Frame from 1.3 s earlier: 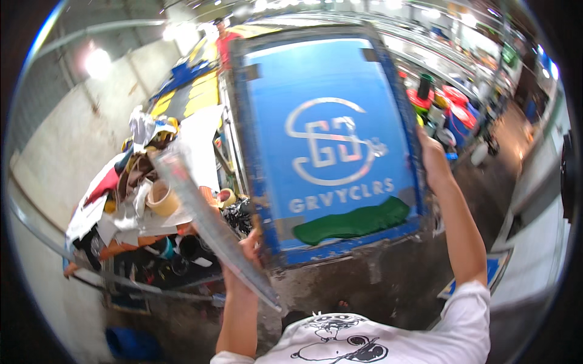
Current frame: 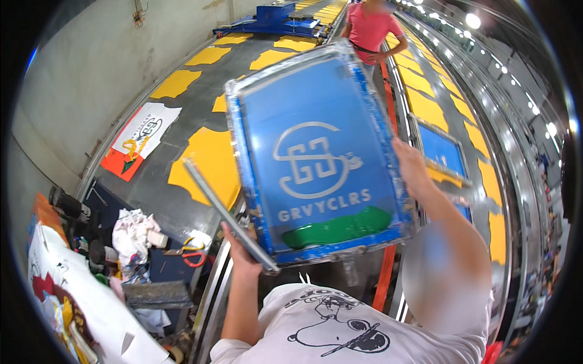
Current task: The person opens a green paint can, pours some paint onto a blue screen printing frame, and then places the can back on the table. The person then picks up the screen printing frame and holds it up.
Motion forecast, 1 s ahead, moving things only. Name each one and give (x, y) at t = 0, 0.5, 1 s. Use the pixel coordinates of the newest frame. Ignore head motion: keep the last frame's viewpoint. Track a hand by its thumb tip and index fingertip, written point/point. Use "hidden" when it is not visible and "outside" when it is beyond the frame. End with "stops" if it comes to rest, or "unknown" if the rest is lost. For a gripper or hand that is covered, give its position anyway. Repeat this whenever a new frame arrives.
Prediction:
blue screen printing frame: (317, 157) (291, 85) (283, 76)
metal squeegee: (230, 218) (235, 131) (257, 109)
left hand: (223, 223)/(246, 232) (233, 137)/(249, 139) (262, 107)/(260, 110)
right hand: (397, 140)/(389, 147) (325, 70)/(326, 71) (298, 66)/(298, 62)

